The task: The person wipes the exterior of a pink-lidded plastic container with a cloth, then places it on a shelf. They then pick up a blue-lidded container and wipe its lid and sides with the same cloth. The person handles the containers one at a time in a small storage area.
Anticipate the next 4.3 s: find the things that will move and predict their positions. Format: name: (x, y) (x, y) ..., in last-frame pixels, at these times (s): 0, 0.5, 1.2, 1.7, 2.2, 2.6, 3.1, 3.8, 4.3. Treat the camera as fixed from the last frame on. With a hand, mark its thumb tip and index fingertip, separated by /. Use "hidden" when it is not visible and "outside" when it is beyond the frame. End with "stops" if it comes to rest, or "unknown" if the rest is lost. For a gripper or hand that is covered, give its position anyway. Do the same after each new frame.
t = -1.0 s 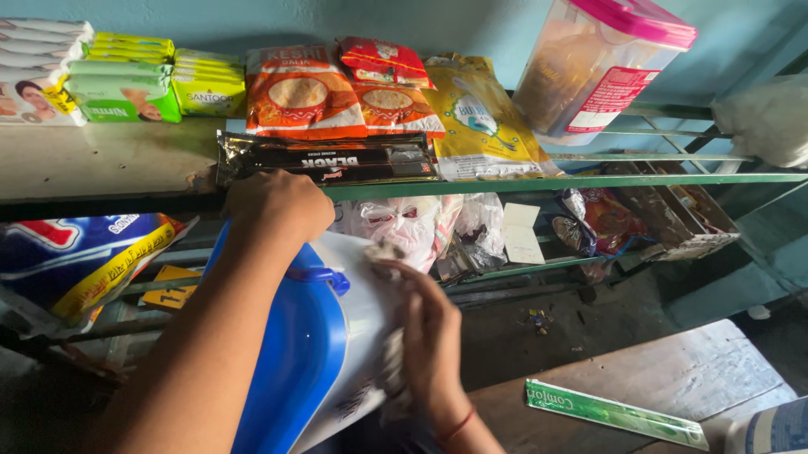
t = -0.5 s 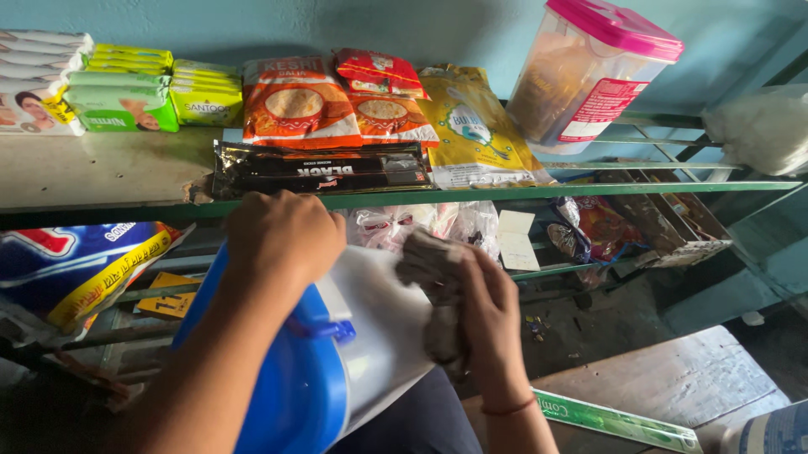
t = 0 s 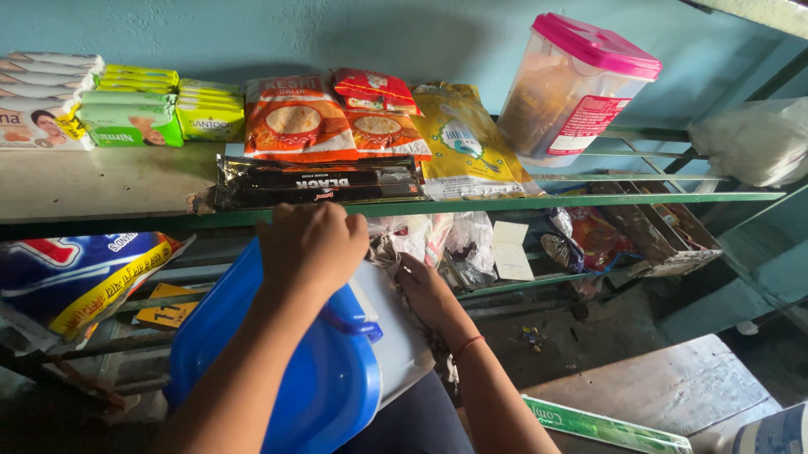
clear plastic container with blue lid: (322, 347) (317, 336) (364, 341) (354, 352) (337, 340) (359, 316) (352, 319) (353, 328) (356, 317)
grey-beige wiping cloth: (410, 296) (399, 269) (454, 286) (516, 304) (368, 301) (354, 353) (471, 290) (336, 280) (367, 357)
left hand: (356, 214)/(342, 232) (249, 294)/(226, 278) (317, 300)/(306, 228) (297, 218)/(292, 245) (400, 234)/(341, 246) (411, 253)/(365, 239) (401, 223)/(367, 231) (400, 238)/(370, 226) (406, 234)/(375, 231)
right hand: (399, 273)/(391, 269) (406, 274)/(399, 272) (432, 313)/(413, 314) (536, 281)/(518, 277) (389, 330)/(382, 304) (390, 374)/(376, 355) (529, 261)/(515, 242) (365, 313)/(333, 283) (365, 378)/(350, 369)

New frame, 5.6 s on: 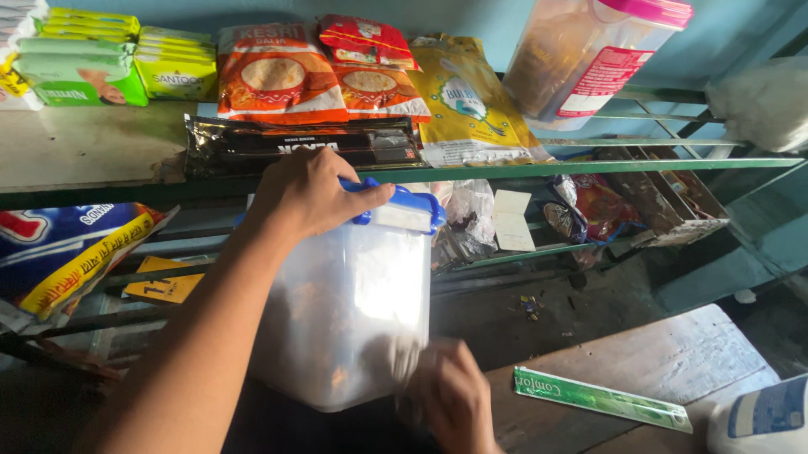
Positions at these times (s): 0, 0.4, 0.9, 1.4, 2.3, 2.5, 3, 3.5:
grey-beige wiping cloth: (407, 368) (414, 319) (418, 258) (420, 308) (430, 266) (420, 364) (361, 314) (349, 266)
right hand: (422, 372)/(415, 360) (425, 311)/(423, 300) (427, 271)/(426, 256) (429, 311)/(424, 291) (434, 289)/(431, 269) (431, 366)/(426, 340) (366, 337)/(358, 310) (325, 291)/(311, 271)

